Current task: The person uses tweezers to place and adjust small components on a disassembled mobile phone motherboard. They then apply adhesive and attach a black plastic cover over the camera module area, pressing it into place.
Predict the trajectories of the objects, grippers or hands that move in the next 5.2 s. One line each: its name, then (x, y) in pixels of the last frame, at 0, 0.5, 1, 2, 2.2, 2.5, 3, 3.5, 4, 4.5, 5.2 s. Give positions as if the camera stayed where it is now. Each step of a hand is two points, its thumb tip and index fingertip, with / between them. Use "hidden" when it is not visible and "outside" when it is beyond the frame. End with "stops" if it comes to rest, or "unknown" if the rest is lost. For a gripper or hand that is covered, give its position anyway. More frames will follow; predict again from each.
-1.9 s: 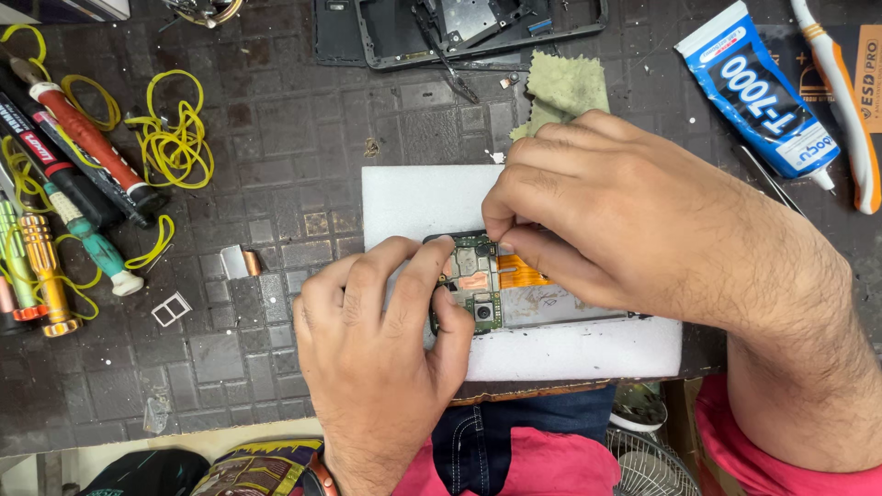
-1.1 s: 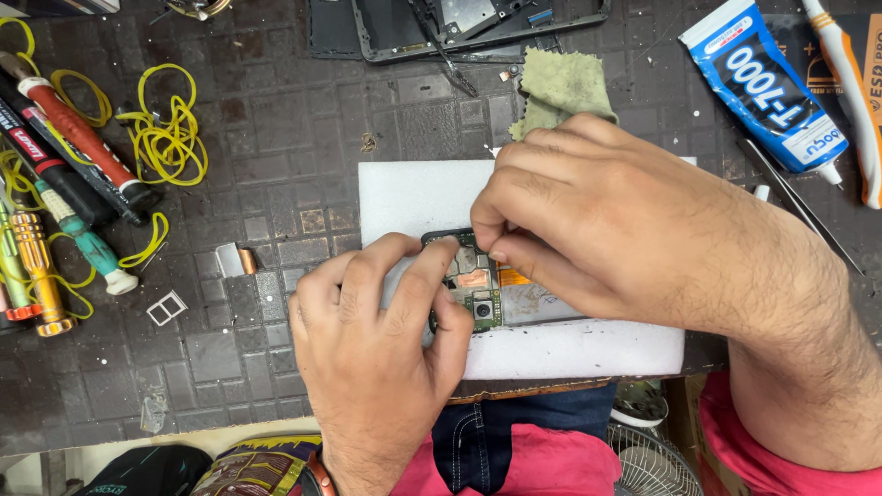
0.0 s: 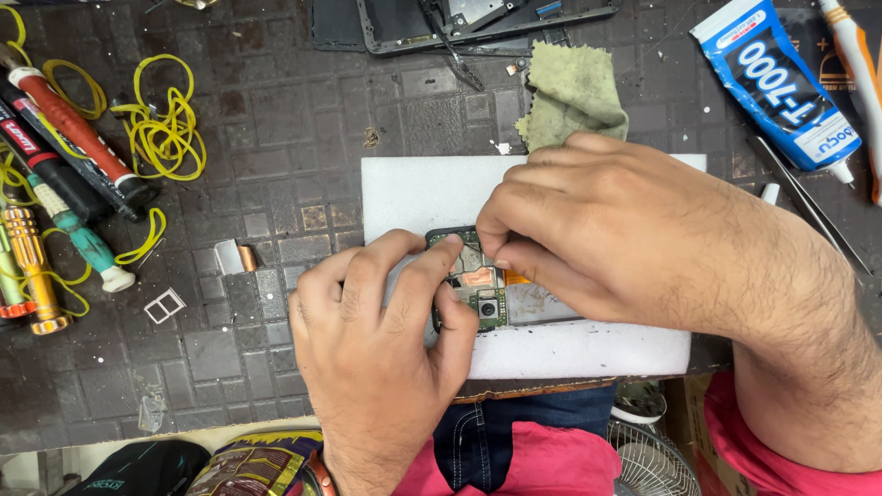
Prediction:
thin black antenna cable: hidden hidden hidden (497, 230) (502, 230) (517, 229) (539, 219) (582, 220) (597, 214) (588, 219) (653, 221)
left hand: (444, 286)/(449, 244) (463, 277)/(462, 249) (444, 300)/(449, 244) (464, 309)/(482, 245) (464, 310)/(483, 242) (454, 308)/(471, 244) (464, 305)/(478, 244) (472, 272)/(469, 222) (571, 228)/(577, 189) (636, 245)/(635, 195) (647, 241)/(640, 219)
right hand: (510, 263)/(513, 242) (507, 237)/(514, 219) (508, 231)/(522, 211) (506, 233)/(527, 213) (511, 236)/(529, 211) (534, 229)/(547, 205) (575, 226)/(575, 205) (658, 213)/(669, 192) (676, 214)/(682, 194) (675, 219)/(683, 192) (672, 228)/(687, 206)

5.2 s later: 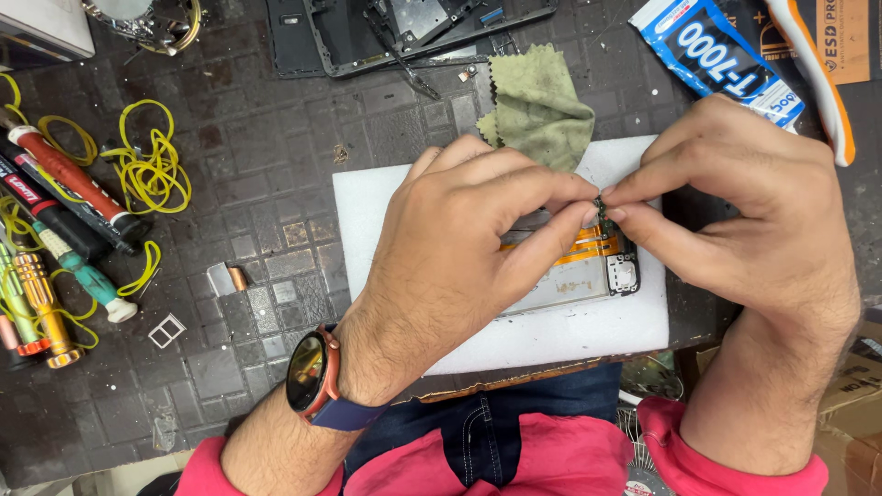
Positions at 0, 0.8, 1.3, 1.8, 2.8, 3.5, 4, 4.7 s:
thin black antenna cable: (595, 203) (543, 208) (543, 206) (539, 211) (499, 221) (495, 219) (484, 222) (471, 226)
left hand: (586, 220)/(579, 201) (475, 228)/(477, 217) (481, 227)/(470, 224) (486, 220)/(460, 229) (486, 228)/(456, 230) (483, 230)/(459, 232) (460, 231)/(472, 225) (445, 235)/(475, 215)
right hand: (620, 208)/(627, 185) (620, 193)/(621, 173) (620, 198)/(625, 172) (670, 225)/(692, 204) (539, 221)/(543, 205) (539, 216)/(558, 209) (525, 230)/(550, 210) (506, 242)/(554, 218)

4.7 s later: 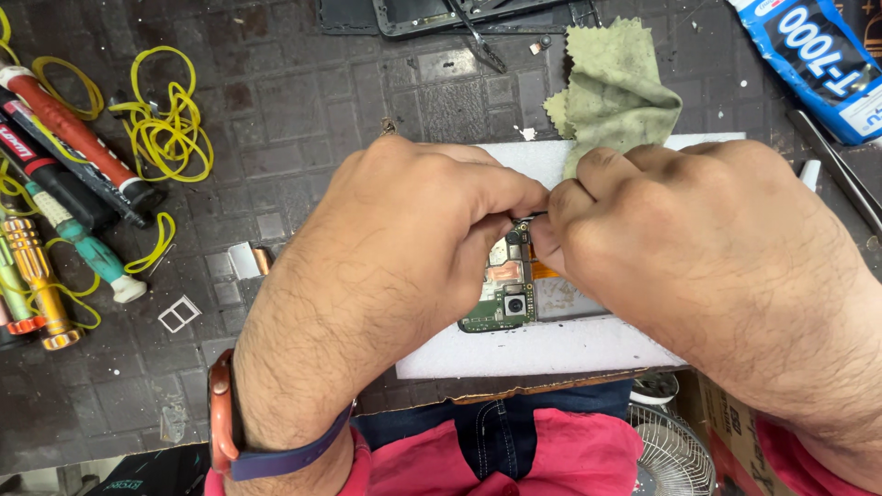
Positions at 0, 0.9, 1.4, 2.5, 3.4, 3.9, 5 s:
metal tweezers: (848, 180) (848, 180) (848, 180) outside outside outside outside
thin black antenna cable: (536, 216) (561, 212) (620, 208) (636, 210) stops
left hand: (506, 224)/(542, 204) (508, 218)/(536, 205) (576, 234)/(577, 192) (631, 265)/(675, 206) (633, 270)/(676, 212) stops
right hand: (558, 233)/(614, 211) (590, 225)/(596, 202) (841, 193)/(837, 164) outside (786, 228)/(804, 232) (784, 230)/(805, 234) (760, 239)/(787, 241)

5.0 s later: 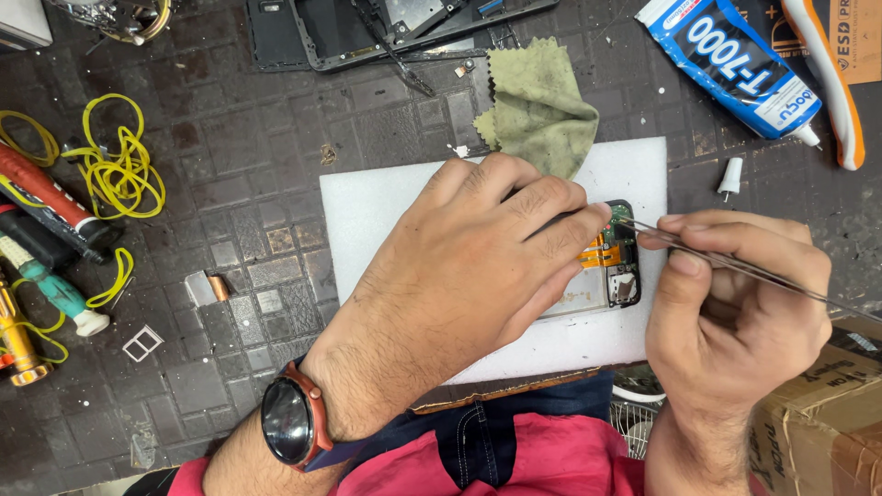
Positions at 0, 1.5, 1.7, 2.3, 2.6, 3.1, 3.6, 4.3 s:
metal tweezers: (751, 270) (745, 260) (743, 256) (774, 254) (776, 257) (787, 255) (788, 253) (775, 247)
thin black antenna cable: (562, 216) (570, 212) hidden hidden hidden (578, 203) hidden hidden
left hand: (566, 280)/(598, 213) (566, 280)/(601, 229) (561, 275)/(600, 226) (559, 259)/(592, 238) (576, 272)/(604, 231) (575, 284)/(617, 222) (589, 290)/(626, 220) (590, 296)/(616, 223)
right hand: (685, 235)/(713, 236) (686, 233)/(718, 238) (691, 236)/(720, 239) (750, 244)/(756, 258) (761, 245)/(763, 260) (759, 248)/(765, 257) (753, 240)/(768, 246) (707, 225)/(730, 224)

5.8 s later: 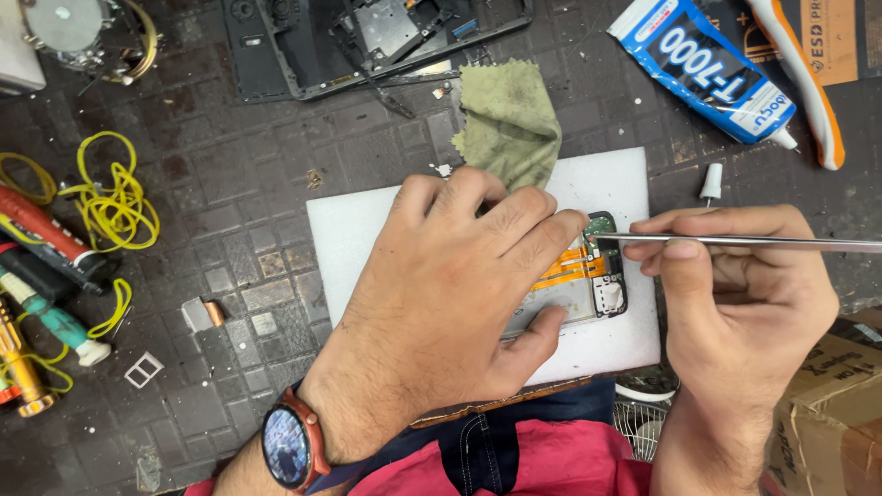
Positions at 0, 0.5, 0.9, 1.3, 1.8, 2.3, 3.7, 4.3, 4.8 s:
metal tweezers: (744, 241) (752, 229) (763, 227) (755, 188) (756, 194) (751, 216) (720, 193) (744, 191) (741, 203)
left hand: (558, 321)/(571, 222) (556, 310)/(578, 234) (569, 307)/(575, 228) (570, 313)/(571, 220) stops
right hand: (679, 231)/(694, 226) (701, 225)/(707, 224) (706, 223)/(715, 225) (678, 198)/(707, 183) (644, 211)/(692, 203) (626, 219)/(683, 204) (614, 216)/(617, 213) (625, 214)/(657, 197) (620, 212)/(657, 194)

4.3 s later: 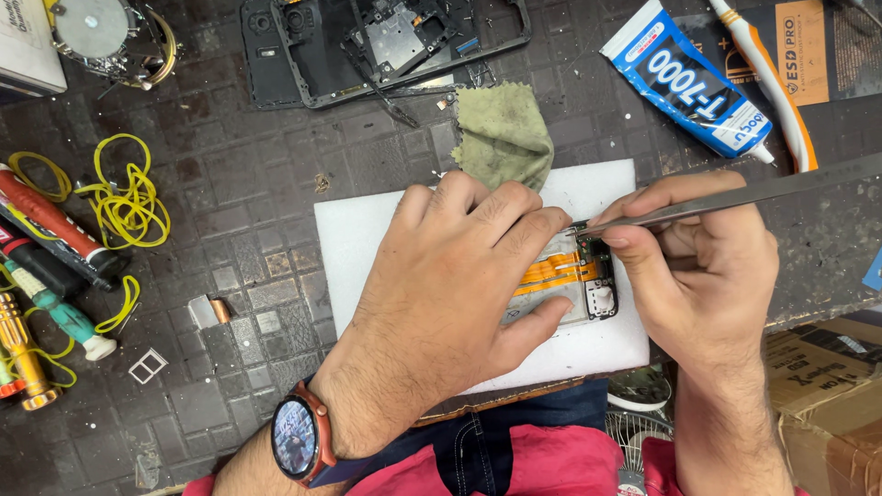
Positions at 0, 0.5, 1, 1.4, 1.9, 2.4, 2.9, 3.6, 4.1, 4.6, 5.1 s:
metal tweezers: (724, 200) (721, 210) (721, 211) (727, 224) (725, 218) (716, 220) (733, 206) (755, 190) (756, 190) (786, 262) (699, 260)
opened phone with orange flex cable: (549, 280) (549, 280) (549, 280) (549, 280) (549, 280) (549, 280) (549, 280) (549, 280) (549, 280) (549, 280) (506, 276)
left hand: (562, 312)/(557, 215) (564, 313)/(558, 215) (561, 311)/(556, 217) (563, 313)/(559, 215) (563, 314)/(557, 217) (561, 314)/(555, 217) (560, 312)/(559, 217) (567, 311)/(574, 256) (523, 252)/(518, 236) (522, 249)/(511, 243) (477, 262)/(497, 229)
right hand: (615, 221)/(644, 206) (610, 218)/(644, 202) (612, 216)/(638, 207) (596, 220)/(628, 208) (603, 224)/(632, 212) (605, 228)/(634, 216) (640, 216)/(662, 209) (699, 201)/(703, 197) (687, 203)/(689, 197) (694, 217)/(682, 213) (609, 215)/(622, 211)

